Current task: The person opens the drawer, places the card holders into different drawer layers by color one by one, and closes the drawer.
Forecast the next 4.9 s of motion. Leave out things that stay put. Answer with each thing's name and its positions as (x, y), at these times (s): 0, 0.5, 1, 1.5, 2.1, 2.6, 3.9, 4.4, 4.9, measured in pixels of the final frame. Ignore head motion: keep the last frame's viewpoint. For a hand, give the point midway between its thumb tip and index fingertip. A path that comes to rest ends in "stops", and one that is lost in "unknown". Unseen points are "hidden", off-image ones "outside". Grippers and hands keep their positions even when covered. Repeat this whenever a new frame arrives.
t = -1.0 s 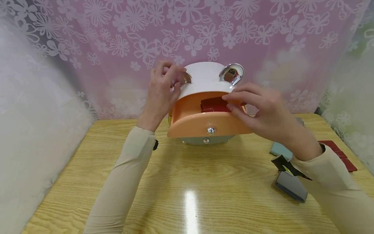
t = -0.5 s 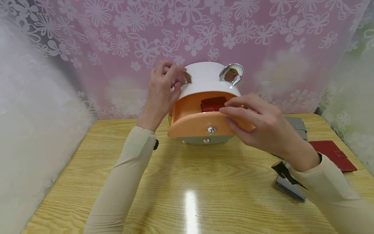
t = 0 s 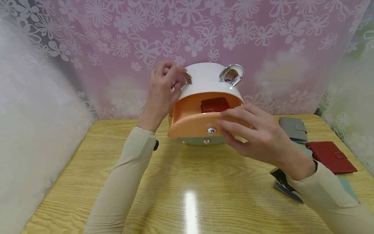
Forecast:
right hand: (221, 129) (216, 134) (213, 133) (215, 135) (216, 139) (219, 141) (239, 144) (251, 141) (262, 140)

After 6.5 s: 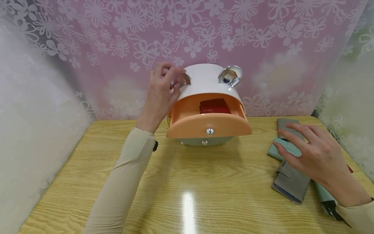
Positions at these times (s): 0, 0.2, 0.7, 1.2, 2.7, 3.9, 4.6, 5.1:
large red card holder: (350, 169) (350, 169) (350, 169) (350, 169) (321, 154) (320, 151) (321, 146) (319, 138)
right hand: (282, 140) (284, 139) (289, 139) (297, 140) (320, 152) (322, 153) (325, 150) (325, 142)

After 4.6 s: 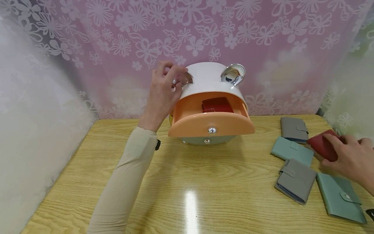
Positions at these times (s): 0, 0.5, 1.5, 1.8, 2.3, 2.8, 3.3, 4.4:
large red card holder: (326, 146) (325, 138) (310, 125) (305, 122) (301, 118) (296, 114) (290, 108) (269, 102)
right hand: (331, 150) (330, 141) (312, 129) (308, 126) (304, 123) (298, 119) (292, 113) (270, 107)

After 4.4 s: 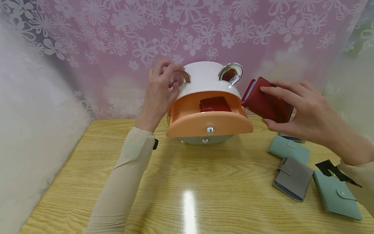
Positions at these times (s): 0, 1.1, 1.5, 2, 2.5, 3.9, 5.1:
large red card holder: (267, 101) (252, 100) (245, 102) (221, 102) (211, 105) (203, 104) (203, 104)
right hand: (268, 106) (254, 105) (248, 106) (228, 103) (219, 106) (225, 123) (214, 136)

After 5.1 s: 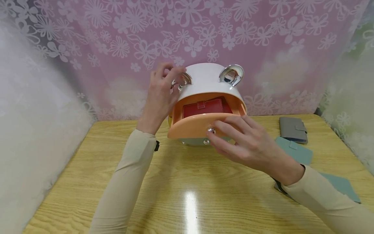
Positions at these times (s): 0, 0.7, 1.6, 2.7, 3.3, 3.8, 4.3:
orange drawer: (210, 124) (210, 122) (209, 117) (207, 112) (207, 109) (207, 107) (207, 106)
right hand: (215, 138) (217, 131) (214, 126) (211, 120) (211, 119) (210, 117) (210, 115)

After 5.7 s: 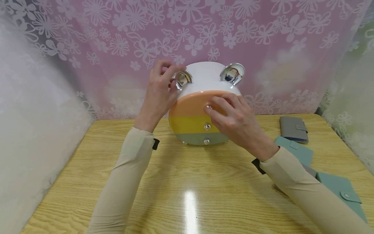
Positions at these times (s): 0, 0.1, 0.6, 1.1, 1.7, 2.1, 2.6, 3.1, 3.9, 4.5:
right hand: (211, 112) (211, 112) (212, 116) (211, 130) (208, 133) (208, 133) (208, 130) stops

